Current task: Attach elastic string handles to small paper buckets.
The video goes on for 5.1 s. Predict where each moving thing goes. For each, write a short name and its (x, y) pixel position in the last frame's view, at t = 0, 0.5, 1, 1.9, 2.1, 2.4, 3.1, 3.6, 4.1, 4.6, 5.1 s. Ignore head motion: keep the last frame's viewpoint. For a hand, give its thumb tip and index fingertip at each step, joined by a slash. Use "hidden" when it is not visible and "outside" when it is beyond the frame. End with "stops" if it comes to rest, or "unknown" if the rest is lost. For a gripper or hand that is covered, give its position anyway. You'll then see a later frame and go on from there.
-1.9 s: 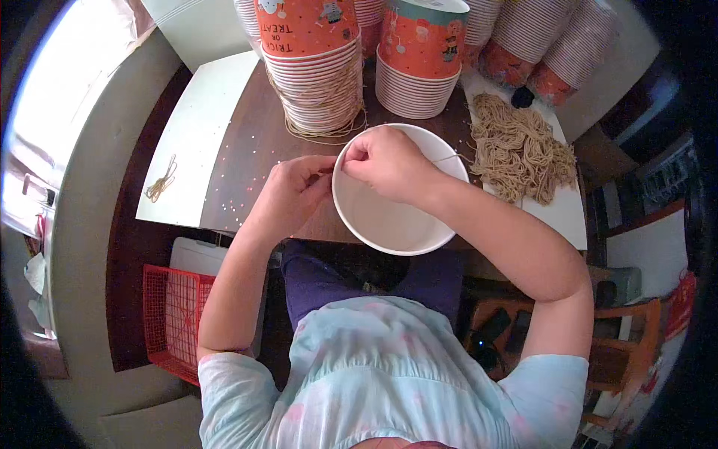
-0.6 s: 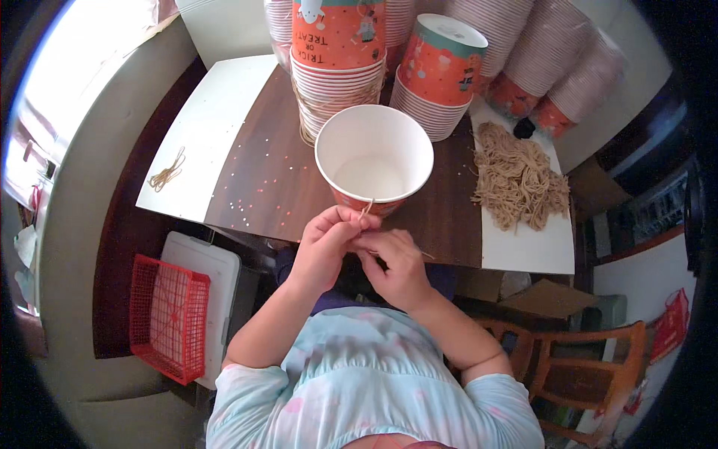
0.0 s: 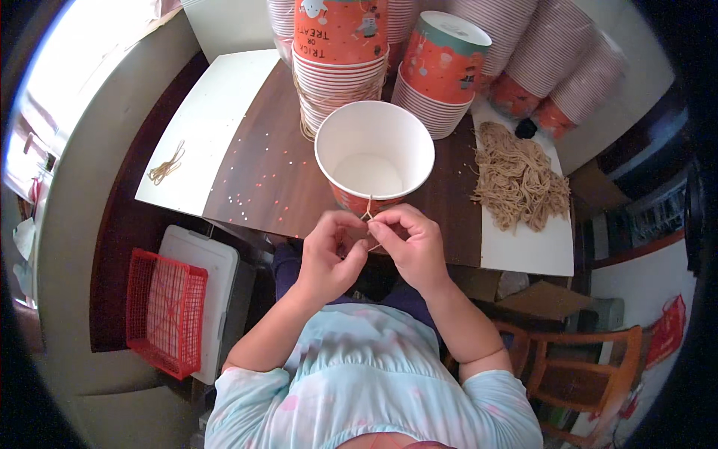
orange paper bucket with white interior: (374, 156) (389, 158) (384, 154) (361, 155) (353, 154) (344, 156) stops
tan elastic string: (368, 221) (375, 225) (371, 215) (362, 217) (360, 216) (361, 218) (352, 218) stops
left hand: (361, 239)/(360, 227) (368, 231)/(379, 209) (368, 222)/(370, 223) (353, 222)/(357, 223) (355, 223)/(357, 224) (354, 224)/(356, 226) (352, 225)/(355, 228) (350, 224)/(352, 225) (351, 224)/(350, 225) (348, 227)/(349, 227) (343, 224)/(348, 225)
right hand: (372, 227)/(374, 224) (379, 238)/(386, 235) (381, 219)/(384, 209) (369, 212)/(361, 214) (366, 217)/(363, 215) (369, 216)/(368, 213) (365, 225)/(356, 213) (361, 215)/(350, 217) (364, 217)/(352, 215) (359, 217)/(349, 214) (358, 217)/(347, 212)

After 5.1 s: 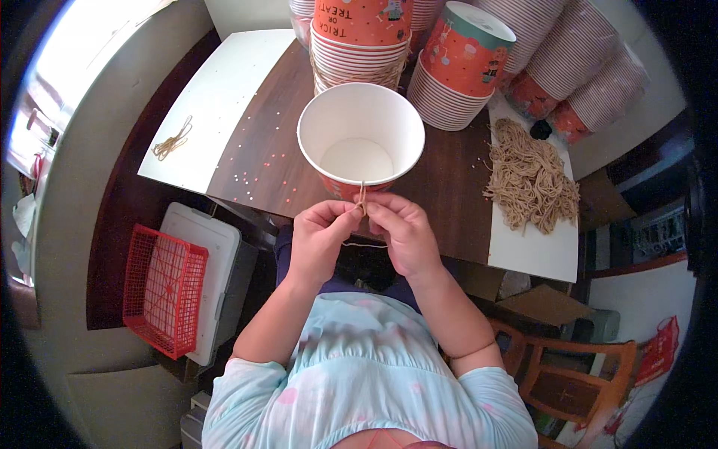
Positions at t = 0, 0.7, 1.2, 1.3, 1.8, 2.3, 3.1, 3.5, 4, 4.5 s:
left hand: (354, 209)/(358, 211) (354, 210)/(354, 211) (352, 211)/(351, 212) (350, 209)/(349, 210) (354, 210)/(353, 209) (358, 211)/(352, 199) (351, 213)/(349, 206) (347, 207)/(346, 203) (347, 212)/(346, 206) (344, 208)/(353, 193)
right hand: (370, 204)/(359, 198) (368, 206)/(368, 199) (361, 204)/(356, 203) (362, 203)/(356, 201) (374, 200)/(361, 201) (370, 195)/(363, 198) (367, 190)/(357, 195) (370, 189)/(372, 194) (375, 187)/(378, 192) (372, 194)/(364, 201)

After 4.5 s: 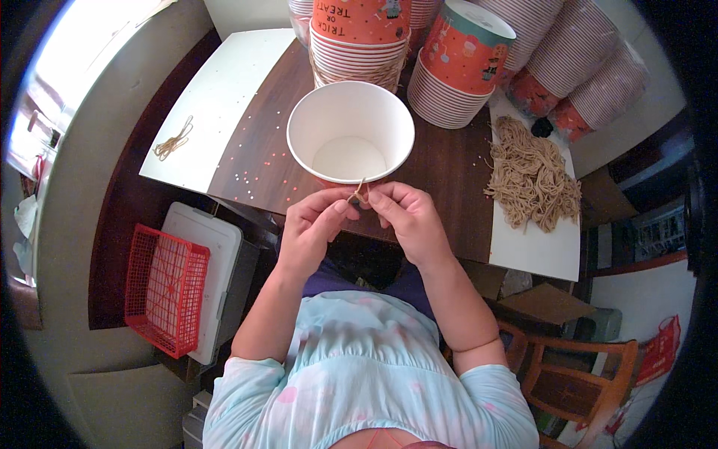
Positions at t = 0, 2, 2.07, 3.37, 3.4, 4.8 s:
tan elastic string: (358, 196) (362, 205) (362, 206) (356, 215) stops
left hand: (343, 207)/(352, 192) (356, 220)/(357, 207) (355, 220)/(356, 208) (349, 215)/(349, 214) (350, 216)/(350, 215) (350, 229)/(348, 222)
right hand: (371, 192)/(364, 200) (372, 216)/(373, 208) (372, 217)/(373, 209) (363, 222)/(369, 209) (365, 221)/(371, 211) (363, 216)/(358, 215)

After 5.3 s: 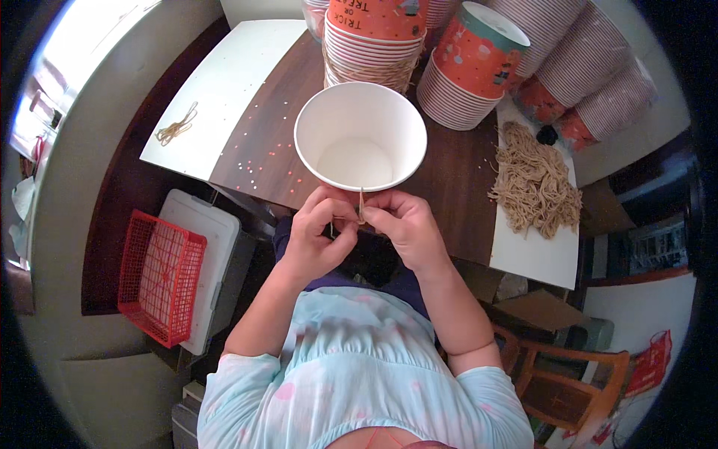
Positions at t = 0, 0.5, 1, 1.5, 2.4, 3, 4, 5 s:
tan elastic string: (361, 212) (361, 206) (355, 214) (354, 216) (352, 220) (355, 206) (356, 214) (347, 219)
left hand: (350, 224)/(352, 217) (354, 223)/(356, 216) (351, 228)/(342, 225) (346, 235)/(336, 227) (344, 231)/(341, 210) (349, 209)/(355, 208) (354, 219)/(354, 210) (333, 207)/(342, 210)
right hand: (365, 210)/(360, 208) (368, 205)/(364, 207) (363, 207)/(358, 208) (357, 205)/(354, 204) (359, 206)/(356, 205) (370, 220)/(367, 220) (359, 229)/(367, 221) (364, 248)/(382, 240)

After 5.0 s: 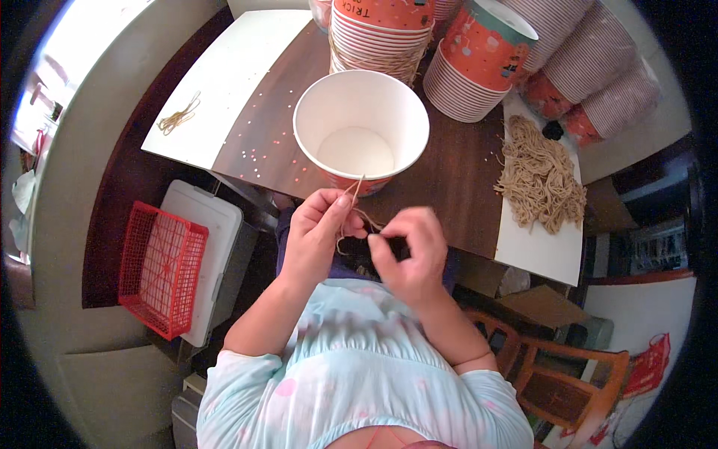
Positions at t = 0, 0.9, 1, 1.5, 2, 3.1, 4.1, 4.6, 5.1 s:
tan elastic string: (355, 209) (353, 202) (353, 200) (361, 205) (360, 207) (358, 210) (353, 193) (354, 200) (342, 197)
left hand: (340, 196)/(349, 199) (354, 212)/(343, 185) (358, 224)/(341, 191) (353, 220)/(358, 208) (325, 205)/(336, 186) (349, 209)/(352, 207) (342, 192)/(344, 181) (345, 202)/(344, 193) (338, 203)/(335, 199)
right hand: (371, 239)/(390, 230) (376, 222)/(375, 220) (376, 227)/(376, 224) (363, 244)/(364, 239) (371, 237)/(370, 234) (375, 230)/(378, 223) (364, 187)/(364, 182) (362, 186)/(367, 157) (353, 202)/(351, 192)

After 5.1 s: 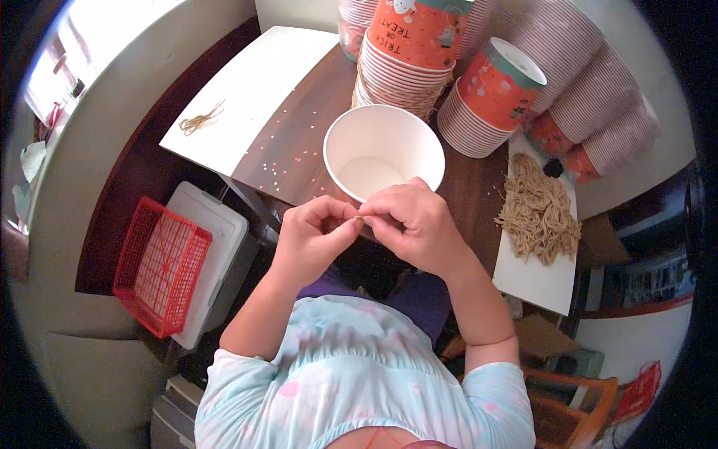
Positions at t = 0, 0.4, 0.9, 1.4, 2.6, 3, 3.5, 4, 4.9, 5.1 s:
left hand: (354, 222)/(352, 218) (357, 217)/(358, 211) (361, 222)/(354, 212) (358, 224)/(352, 216) (353, 231)/(353, 230) (351, 230)/(351, 232) (349, 229)/(350, 232) (347, 229)/(349, 232) (348, 229)/(351, 232) (347, 234)/(355, 232)
right hand: (371, 222)/(370, 212) (376, 212)/(378, 206) (371, 211)/(369, 206) (369, 218)/(372, 213) (367, 221)/(361, 218) (365, 229)/(360, 226) (360, 229)/(353, 223) (363, 219)/(353, 215) (370, 216)/(375, 215) (371, 216)/(374, 215)

